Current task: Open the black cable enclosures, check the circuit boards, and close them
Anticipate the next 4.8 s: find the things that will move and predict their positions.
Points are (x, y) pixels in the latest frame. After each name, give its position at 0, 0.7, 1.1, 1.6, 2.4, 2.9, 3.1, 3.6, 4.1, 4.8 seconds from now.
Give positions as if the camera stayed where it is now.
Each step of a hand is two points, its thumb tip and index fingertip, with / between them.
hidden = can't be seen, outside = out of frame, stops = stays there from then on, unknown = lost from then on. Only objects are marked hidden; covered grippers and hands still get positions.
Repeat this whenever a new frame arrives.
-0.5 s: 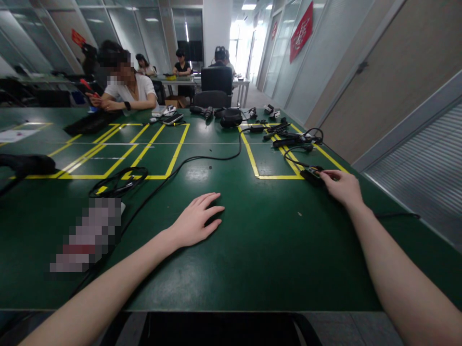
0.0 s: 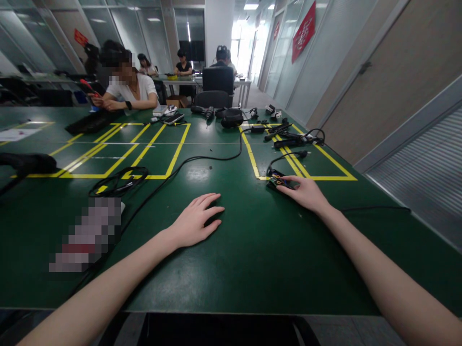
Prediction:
black power cable with inline circuit board: (282, 183) (231, 233) (232, 220) (231, 223) (227, 212) (226, 212) (227, 211) (229, 214) (228, 215) (227, 229)
black enclosure base shell: (282, 212) (235, 253) (238, 249) (233, 240) (230, 237) (226, 231) stops
left hand: (218, 221)/(224, 212) (231, 247)/(235, 220) (229, 243)/(234, 208) (225, 226)/(231, 211) (215, 210)/(217, 206) (216, 211)/(216, 211) (216, 211)/(217, 210) (217, 213)/(217, 213) (212, 214)/(211, 215) (209, 227)/(207, 230)
right hand: (276, 187)/(278, 182) (238, 242)/(228, 230) (237, 223)/(230, 214) (238, 233)/(227, 217) (240, 238)/(236, 226) (236, 228)/(233, 221) (243, 212)/(237, 211) (245, 211)/(241, 213) (245, 213)/(242, 214) (245, 224)/(240, 225)

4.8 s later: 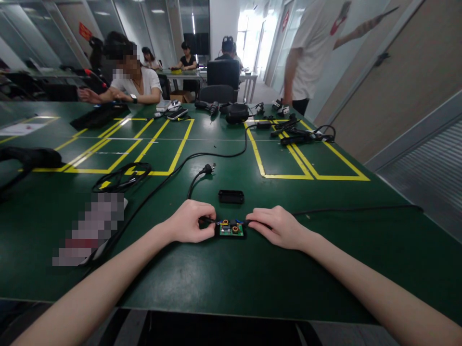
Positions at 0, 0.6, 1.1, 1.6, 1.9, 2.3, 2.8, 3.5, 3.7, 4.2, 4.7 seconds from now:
black enclosure lid shell: (231, 197) (231, 197) (231, 197) (231, 197) (231, 197) (231, 197) (231, 197) (231, 197) (231, 197) (231, 198) (231, 207)
left hand: (212, 225)/(210, 228) (212, 227)/(210, 229) (213, 227)/(210, 228) (213, 226)/(210, 227) (214, 224)/(211, 226) (213, 222)/(210, 225) (213, 220)/(212, 223) (211, 221)/(211, 224) (215, 215)/(209, 224) (216, 214)/(220, 208) (218, 217)/(227, 217)
right hand: (249, 223)/(244, 224) (249, 225)/(244, 224) (248, 224)/(244, 223) (247, 223)/(244, 222) (247, 222)/(244, 221) (248, 223)/(242, 220) (248, 223)/(242, 222) (247, 224)/(243, 225) (247, 225)/(244, 227) (241, 223)/(234, 210) (245, 225)/(233, 218)

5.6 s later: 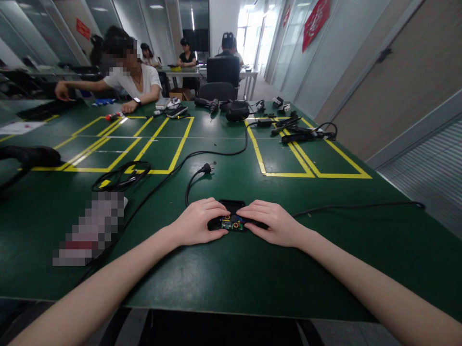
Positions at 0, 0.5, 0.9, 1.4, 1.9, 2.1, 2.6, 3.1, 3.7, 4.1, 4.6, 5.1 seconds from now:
black enclosure lid shell: (232, 206) (232, 207) (234, 207) (234, 207) (233, 210) (233, 211) (234, 214) (233, 218) (234, 221) (237, 223) stops
left hand: (227, 231)/(231, 220) (226, 230)/(230, 220) (227, 231)/(230, 221) (226, 230)/(229, 222) (227, 231)/(226, 225) (228, 231)/(224, 226) (227, 226)/(229, 222) (228, 223)/(230, 215) (231, 226)/(232, 219) (235, 231)/(234, 222) (239, 234)/(236, 220) (243, 237)/(234, 222)
right hand: (246, 224)/(233, 217) (244, 210)/(237, 203) (245, 211)/(241, 204) (245, 213)/(242, 205) (248, 211)/(254, 218) (246, 211)/(255, 218) (246, 213)/(251, 219) (244, 221)/(246, 222) (244, 229)/(243, 226) (240, 232)/(241, 224) stops

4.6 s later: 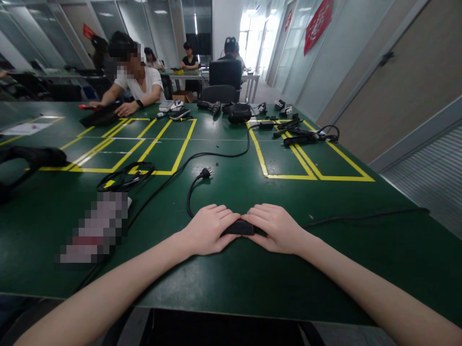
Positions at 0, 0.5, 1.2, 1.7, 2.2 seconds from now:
left hand: (241, 235)/(239, 221) (246, 238)/(236, 223) (227, 231)/(229, 224) (231, 233)/(230, 227) (239, 236)/(237, 218)
right hand: (244, 232)/(242, 226) (244, 234)/(240, 224) (249, 224)/(239, 217) (243, 232)/(236, 220) (246, 230)/(234, 218)

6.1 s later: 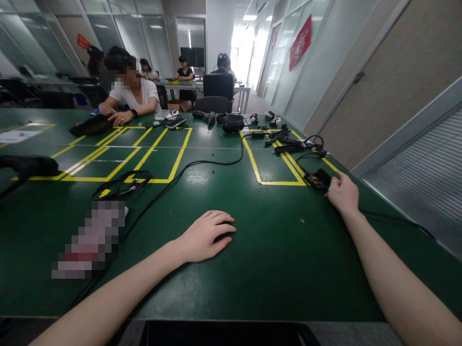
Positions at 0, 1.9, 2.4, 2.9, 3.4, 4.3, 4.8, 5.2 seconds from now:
black power cable with inline circuit board: (319, 182) (321, 179) (322, 179) (327, 177) (307, 179) (238, 230) (236, 226) (235, 226)
left hand: (230, 238)/(237, 235) (230, 240)/(237, 234) (230, 240)/(236, 234) (230, 239)/(237, 234) (230, 238)/(236, 233) (237, 247)/(245, 214) (229, 226)/(232, 216) (225, 224)/(226, 226)
right hand: (330, 177)/(332, 172) (312, 184)/(328, 179) (310, 184)/(328, 177) (320, 179)/(324, 177) (303, 182)/(306, 180) (241, 237)/(232, 223) (239, 233)/(231, 213) (243, 230)/(235, 218)

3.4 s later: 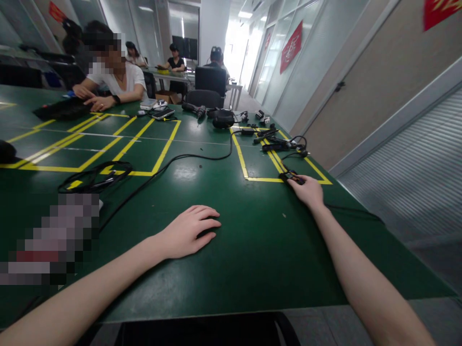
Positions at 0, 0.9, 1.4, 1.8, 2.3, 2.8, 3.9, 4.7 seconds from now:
black power cable with inline circuit board: (292, 177) (224, 225) (222, 221) (222, 221) (220, 215) (225, 225) (220, 223) (220, 223)
black enclosure base shell: hidden (227, 245) (223, 244) (225, 237) (223, 231) (223, 231) (223, 231) (220, 224)
left hand: (216, 233)/(223, 228) (223, 242)/(231, 209) (216, 221)/(219, 212) (211, 219)/(212, 222) (209, 212)/(208, 213) (219, 233)/(214, 224) (202, 223)/(207, 223) (206, 220)/(207, 225)
right hand: (289, 180)/(291, 179) (227, 232)/(218, 219) (226, 229)/(218, 209) (229, 226)/(222, 214) (234, 215)/(231, 207) (244, 224)/(246, 223) (240, 223)/(234, 223) (240, 222)/(234, 223)

